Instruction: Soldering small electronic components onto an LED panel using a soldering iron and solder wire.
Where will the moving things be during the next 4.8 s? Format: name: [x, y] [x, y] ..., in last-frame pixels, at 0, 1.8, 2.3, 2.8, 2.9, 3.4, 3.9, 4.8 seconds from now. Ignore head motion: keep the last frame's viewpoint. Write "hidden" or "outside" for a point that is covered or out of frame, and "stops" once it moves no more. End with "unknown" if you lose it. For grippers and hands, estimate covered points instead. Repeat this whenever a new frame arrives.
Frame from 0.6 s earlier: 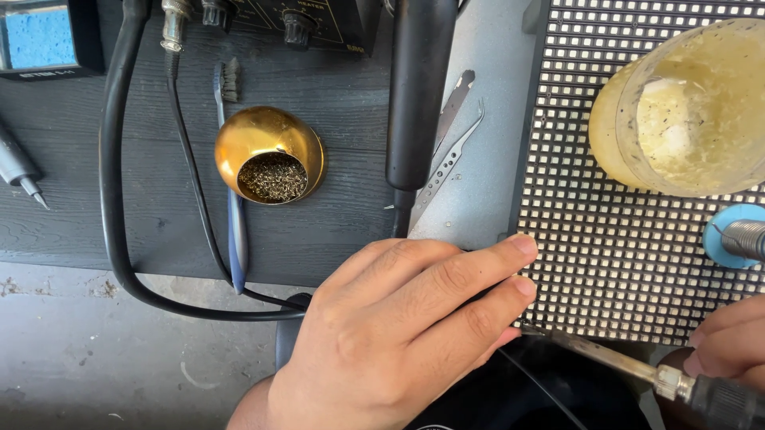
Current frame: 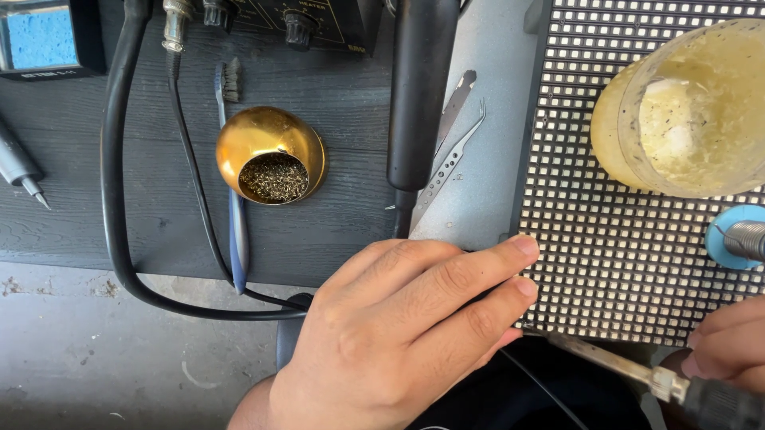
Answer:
soldering iron with black handle: [657, 380] [668, 378] [675, 380] [661, 377] [665, 379] [689, 388] [675, 382] hidden

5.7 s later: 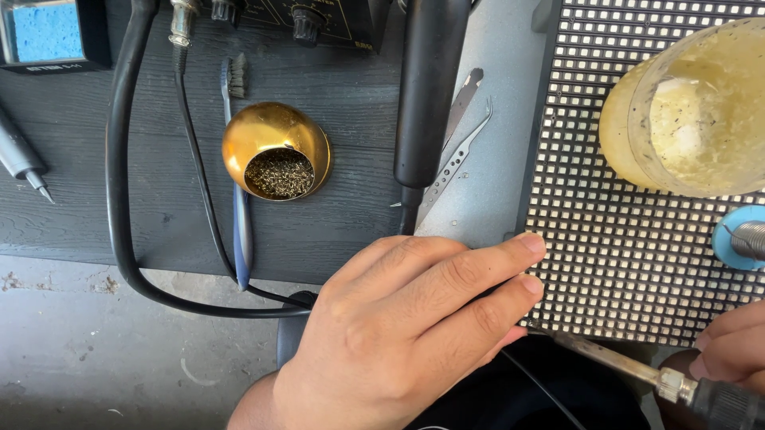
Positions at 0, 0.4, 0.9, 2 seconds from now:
soldering iron with black handle: [665, 381] [664, 380] [681, 382] hidden

